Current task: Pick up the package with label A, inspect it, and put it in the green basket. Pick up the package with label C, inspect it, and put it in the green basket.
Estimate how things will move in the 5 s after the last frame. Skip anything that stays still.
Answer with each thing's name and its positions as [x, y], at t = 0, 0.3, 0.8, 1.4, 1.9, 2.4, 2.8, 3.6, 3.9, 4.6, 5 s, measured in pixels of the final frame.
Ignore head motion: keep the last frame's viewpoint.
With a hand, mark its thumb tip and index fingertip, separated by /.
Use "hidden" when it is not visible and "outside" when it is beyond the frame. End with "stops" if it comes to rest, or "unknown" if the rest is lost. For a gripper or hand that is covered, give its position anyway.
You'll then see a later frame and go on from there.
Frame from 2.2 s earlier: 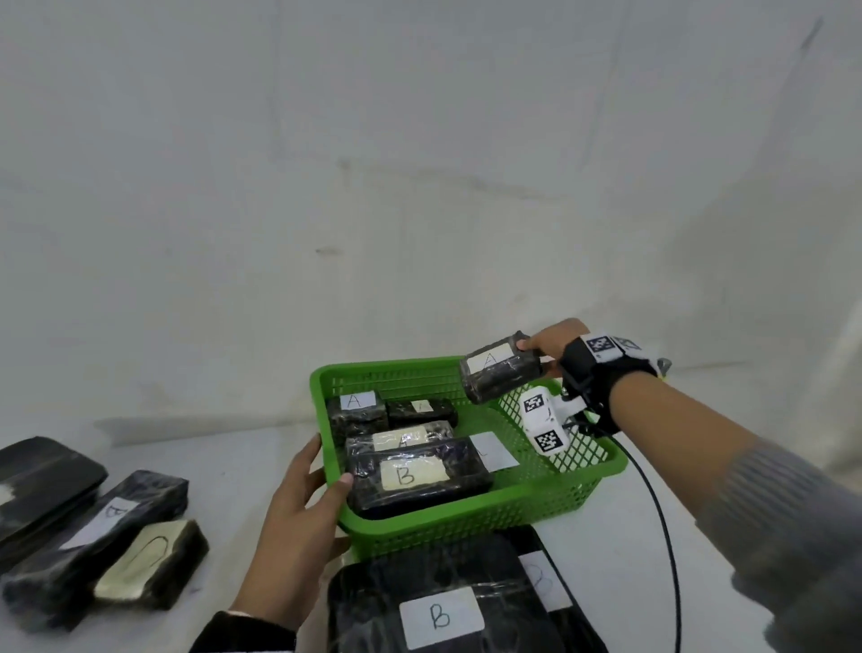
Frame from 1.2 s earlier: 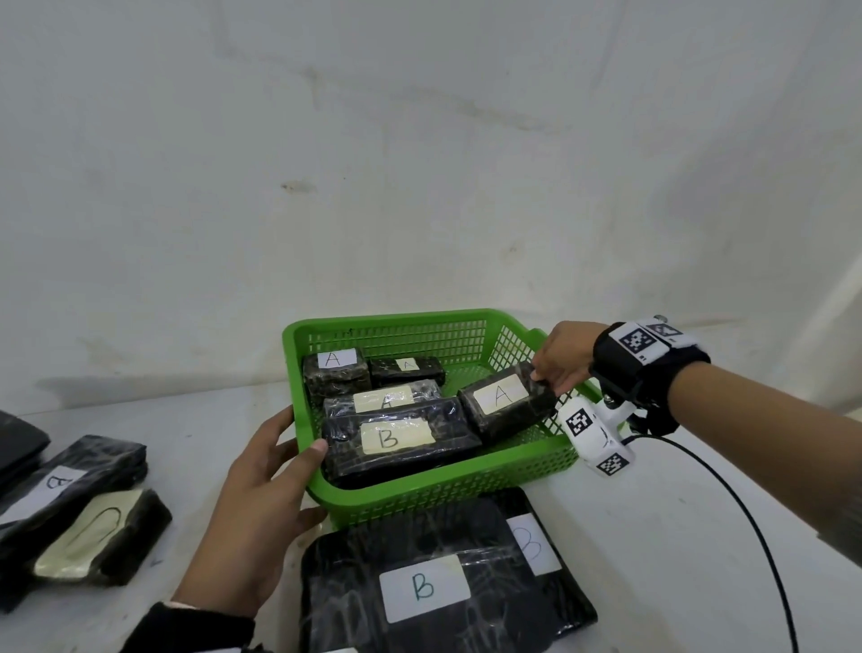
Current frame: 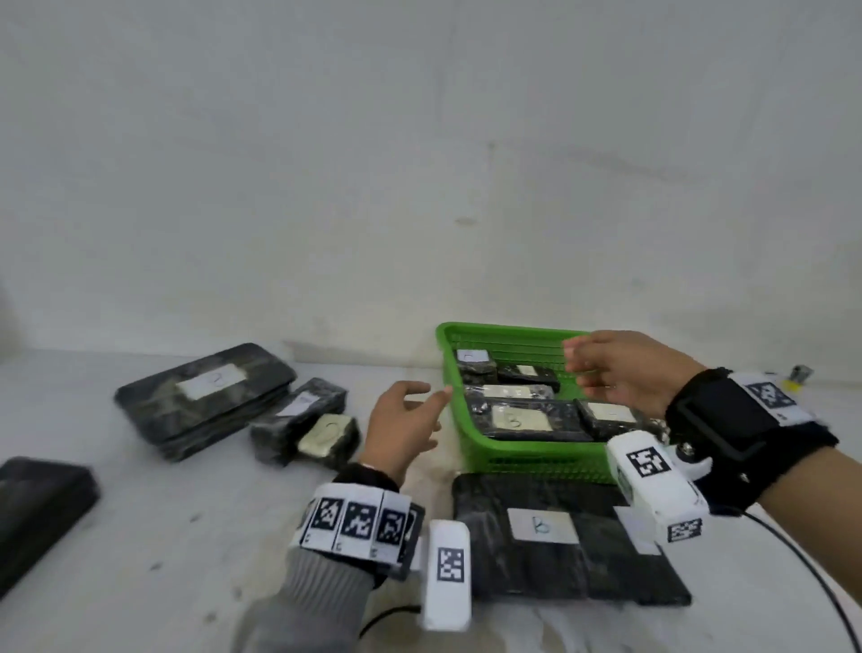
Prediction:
small black package with cream label C: [329, 439] [329, 439] [331, 438] [288, 509] [304, 545] [304, 549] [305, 557] [311, 531] [310, 527] [314, 525] [304, 521]
left hand: [446, 385]/[435, 390] [309, 431]/[301, 444] [310, 451]/[308, 455] [267, 546]/[264, 514] [275, 547]/[300, 493] [269, 540]/[300, 511] [274, 544]/[303, 524] [282, 579]/[302, 503] [286, 583]/[300, 502] [259, 543]/[278, 473] [251, 543]/[287, 506]
right hand: [562, 360]/[557, 353] [384, 421]/[379, 416] [335, 448]/[342, 440] [288, 529]/[287, 504] [330, 535]/[321, 533] [326, 533]/[314, 543] [332, 525]/[322, 557] [313, 544]/[321, 504] [319, 556]/[322, 498] [338, 533]/[355, 489] [332, 519]/[330, 497]

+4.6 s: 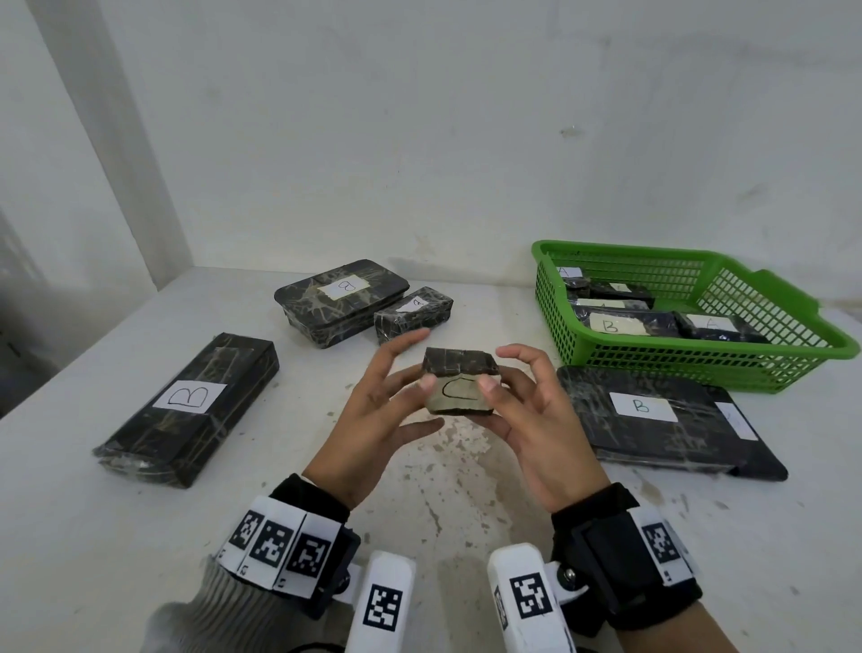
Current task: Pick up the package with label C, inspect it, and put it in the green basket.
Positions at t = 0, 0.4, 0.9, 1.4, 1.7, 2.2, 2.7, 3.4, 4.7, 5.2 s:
left hand: [432, 379]/[433, 338] [421, 383]/[435, 368] [427, 379]/[439, 387] [427, 376]/[433, 391] [437, 389]/[444, 377] [438, 376]/[431, 360] [450, 402]/[446, 372] [439, 387]/[441, 382] [436, 395]/[445, 359] [431, 378]/[442, 365]
right hand: [486, 380]/[492, 355] [486, 366]/[475, 357] [485, 375]/[454, 383] [480, 377]/[451, 386] [496, 372]/[465, 374] [469, 376]/[458, 361] [460, 394]/[461, 377] [473, 379]/[461, 391] [477, 391]/[477, 354] [468, 395]/[470, 352]

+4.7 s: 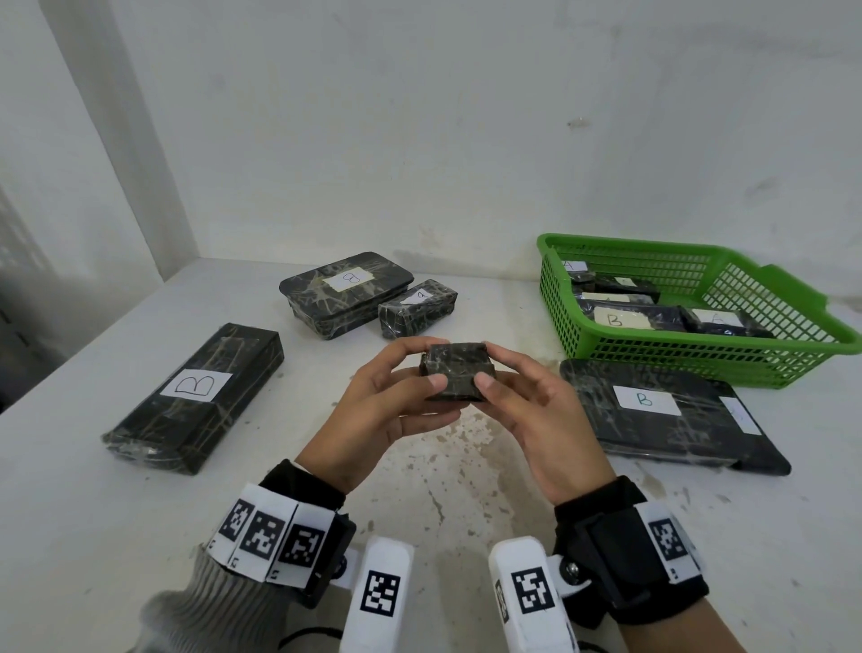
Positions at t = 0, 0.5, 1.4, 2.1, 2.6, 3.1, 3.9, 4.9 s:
small black package with cream label C: [457, 370] [456, 373] [461, 393] [472, 401] [462, 374] [449, 371] [451, 388] [459, 402]
left hand: [440, 385]/[449, 350] [435, 368]/[447, 356] [445, 377]/[442, 385] [456, 391]/[448, 393] [460, 395]/[452, 361] [447, 409]/[445, 353] [434, 370]/[442, 377] [461, 374]/[455, 397]
right hand: [480, 382]/[481, 346] [472, 385]/[474, 343] [484, 370]/[487, 394] [470, 373]/[501, 399] [470, 387]/[475, 362] [495, 358]/[471, 348] [483, 366]/[466, 367] [477, 371]/[493, 402]

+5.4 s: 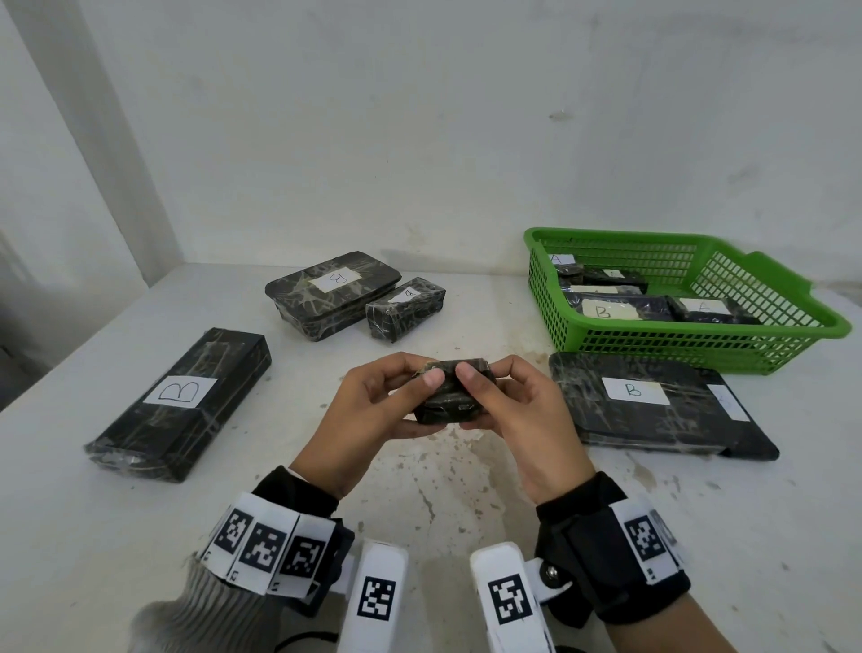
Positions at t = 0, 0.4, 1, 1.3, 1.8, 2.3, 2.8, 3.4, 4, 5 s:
small black package with cream label C: [451, 390] [446, 369] [439, 360] [450, 370] [453, 376] [449, 380] [452, 383] [452, 377] [446, 371] [440, 383]
left hand: [438, 376]/[445, 378] [422, 364]/[435, 352] [404, 356]/[413, 339] [442, 383]/[435, 348] [443, 379]/[441, 355] [429, 374]/[440, 358] [434, 382]/[443, 360] [439, 399]/[439, 351] [442, 398]/[429, 342] [422, 367]/[428, 374]
right hand: [465, 371]/[472, 383] [463, 374]/[468, 353] [469, 359]/[470, 338] [461, 362]/[460, 337] [484, 357]/[453, 361] [476, 359]/[448, 367] [476, 360]/[448, 376] [459, 375]/[452, 377] [467, 357]/[473, 324] [458, 373]/[451, 353]

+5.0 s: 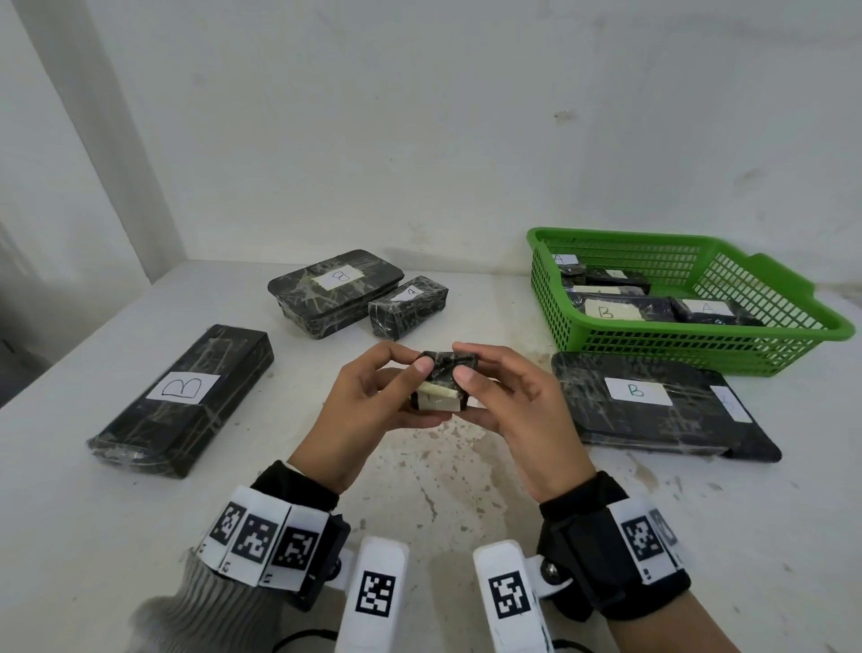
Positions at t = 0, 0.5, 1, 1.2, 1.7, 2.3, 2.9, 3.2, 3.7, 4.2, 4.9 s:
small black package with cream label C: [443, 381] [451, 388] [455, 389] [474, 393] [486, 430] [495, 358] [674, 229] [713, 171] [677, 251] [667, 274] [668, 264]
left hand: [426, 365]/[432, 372] [454, 392]/[448, 369] [462, 390]/[453, 377] [459, 381]/[457, 390] [467, 424]/[480, 370] [468, 380]/[458, 346] [586, 264]/[558, 250] [552, 257]/[533, 245] [554, 271]/[555, 246] stops
right hand: [461, 372]/[454, 352] [466, 369]/[470, 378] [471, 357]/[468, 373] [488, 346]/[473, 369] [495, 342]/[463, 396] [528, 343]/[502, 340] [701, 217]/[684, 228] [728, 167]/[730, 176] [687, 249]/[695, 256] [684, 278]/[681, 284] [693, 273]/[692, 276]

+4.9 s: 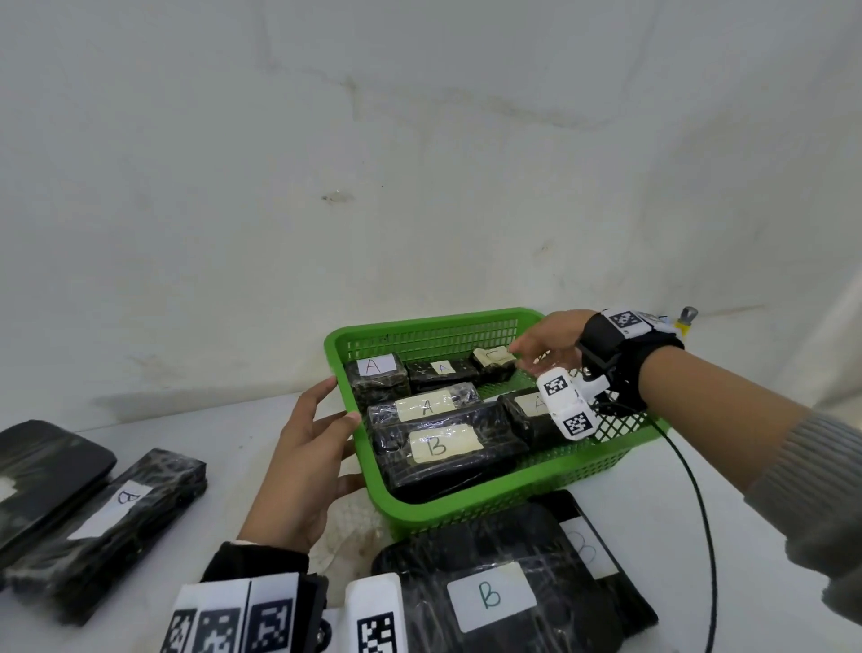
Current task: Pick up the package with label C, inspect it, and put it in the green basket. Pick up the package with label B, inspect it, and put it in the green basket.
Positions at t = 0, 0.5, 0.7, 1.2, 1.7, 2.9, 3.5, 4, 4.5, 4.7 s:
black wrapped package labeled A: [536, 415] [536, 415] [542, 413] [527, 370] [518, 379] stops
small oblong black package labeled B: [110, 530] [110, 530] [110, 530] [110, 530] [110, 530] [110, 530] [110, 530] [110, 530] [120, 523] [110, 551]
left hand: [355, 412]/[352, 372] [356, 413]/[353, 372] [358, 413]/[355, 371] [356, 413]/[354, 372] [353, 413]/[352, 372] [353, 415]/[351, 375] [330, 428]/[331, 431] outside [61, 549]/[57, 586] [61, 607]/[58, 617]
right hand: [518, 360]/[518, 357] [568, 404]/[527, 387] [562, 409]/[529, 392] [544, 348]/[532, 346] [529, 349]/[519, 354] [552, 370]/[548, 368] [518, 362]/[516, 360] [245, 484]/[247, 496] [159, 480]/[175, 480] [171, 503]/[179, 488]

